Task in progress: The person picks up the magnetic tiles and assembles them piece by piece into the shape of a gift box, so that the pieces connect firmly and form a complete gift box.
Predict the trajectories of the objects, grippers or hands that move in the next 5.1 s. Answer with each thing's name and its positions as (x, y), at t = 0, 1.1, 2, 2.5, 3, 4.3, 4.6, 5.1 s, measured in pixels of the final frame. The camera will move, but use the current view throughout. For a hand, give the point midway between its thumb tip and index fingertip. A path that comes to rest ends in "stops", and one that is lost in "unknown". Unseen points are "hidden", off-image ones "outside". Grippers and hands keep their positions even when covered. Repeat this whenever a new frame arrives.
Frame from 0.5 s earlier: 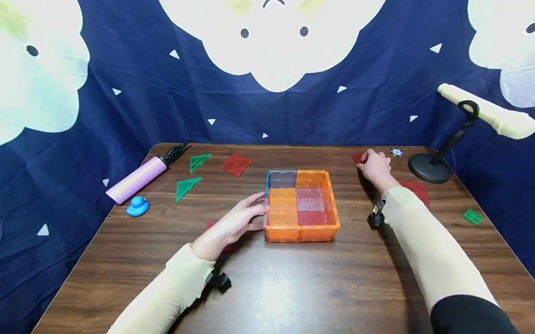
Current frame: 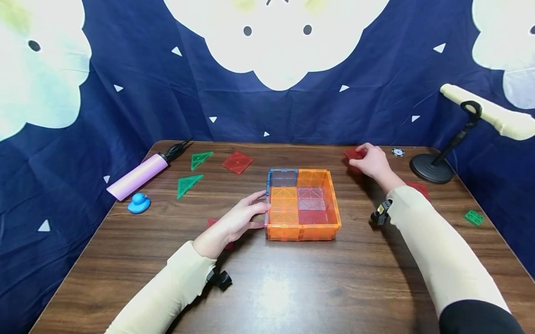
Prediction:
red square magnetic tile: (354, 155) (282, 181) stops
red square magnetic tile: (418, 189) (418, 189) (418, 189) (411, 189) (380, 189) (325, 177) (314, 181) (315, 181)
right hand: (348, 156) (273, 186) (331, 173) (392, 197) (370, 195) (317, 182) (306, 185) (305, 185)

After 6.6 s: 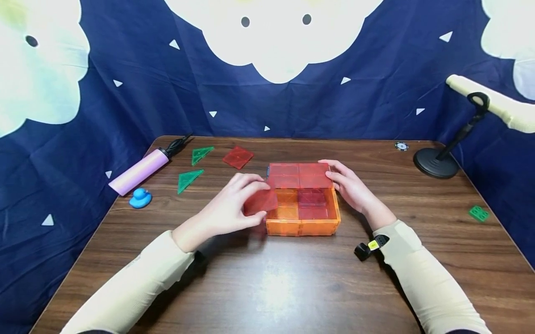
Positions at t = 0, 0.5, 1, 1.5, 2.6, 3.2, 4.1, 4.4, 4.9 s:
red square magnetic tile: (262, 201) (286, 203) (286, 202) stops
red square magnetic tile: (237, 158) (237, 158) (237, 158) (237, 158) (246, 170) (251, 160) (325, 207) (325, 207) (320, 203)
left hand: (260, 202) (284, 210) (283, 209) (249, 163) (238, 173) (244, 162) (325, 210) (323, 210) (274, 163)

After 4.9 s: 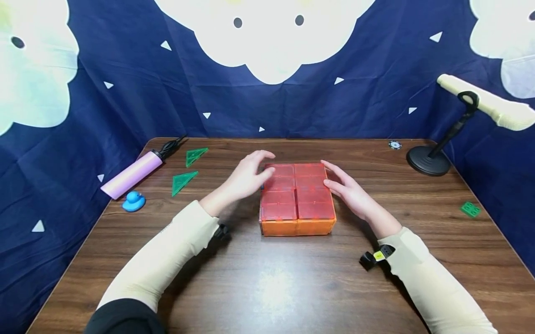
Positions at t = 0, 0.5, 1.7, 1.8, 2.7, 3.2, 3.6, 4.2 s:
red square magnetic tile: (280, 177) (279, 177) (271, 195) (271, 195) (279, 199) stops
red square magnetic tile: (310, 176) (311, 176) (284, 171) stops
red square magnetic tile: (278, 205) (278, 205) (302, 210) (302, 210) (312, 202) stops
red square magnetic tile: (315, 203) (316, 203) (314, 181) (314, 181) (312, 174) stops
green solid triangle magnetic tile: (181, 181) (181, 181) (181, 181) (181, 181) (181, 181) (191, 175) (211, 182) (236, 195)
left hand: (269, 164) (259, 169) (245, 186) (247, 182) (256, 189) (193, 182) (211, 192) (223, 193)
right hand: (316, 171) (319, 201) (330, 185) (329, 188) (320, 184) stops

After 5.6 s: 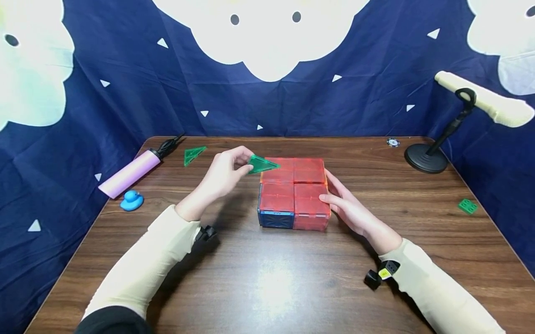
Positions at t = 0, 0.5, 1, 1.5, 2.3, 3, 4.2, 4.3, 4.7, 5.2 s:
green solid triangle magnetic tile: (261, 164) (278, 175) stops
green openwork triangle magnetic tile: (192, 154) (192, 154) (192, 154) (192, 154) (212, 164) (229, 172) (232, 183) (231, 183) (230, 182) (248, 150)
left hand: (246, 164) (265, 174) (268, 176) (267, 176) (201, 151) (223, 182) (219, 182) (219, 183) (217, 181) (235, 150)

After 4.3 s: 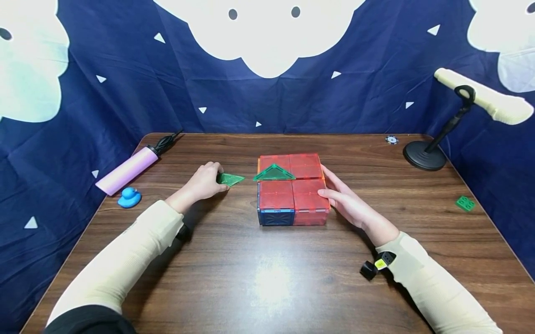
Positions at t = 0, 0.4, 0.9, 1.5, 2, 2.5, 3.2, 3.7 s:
green openwork triangle magnetic tile: (230, 180) (228, 180) (247, 148) (308, 160) (310, 171) stops
left hand: (217, 180) (216, 178) (233, 147) (295, 158) (298, 168) (295, 170) (280, 165) (250, 189)

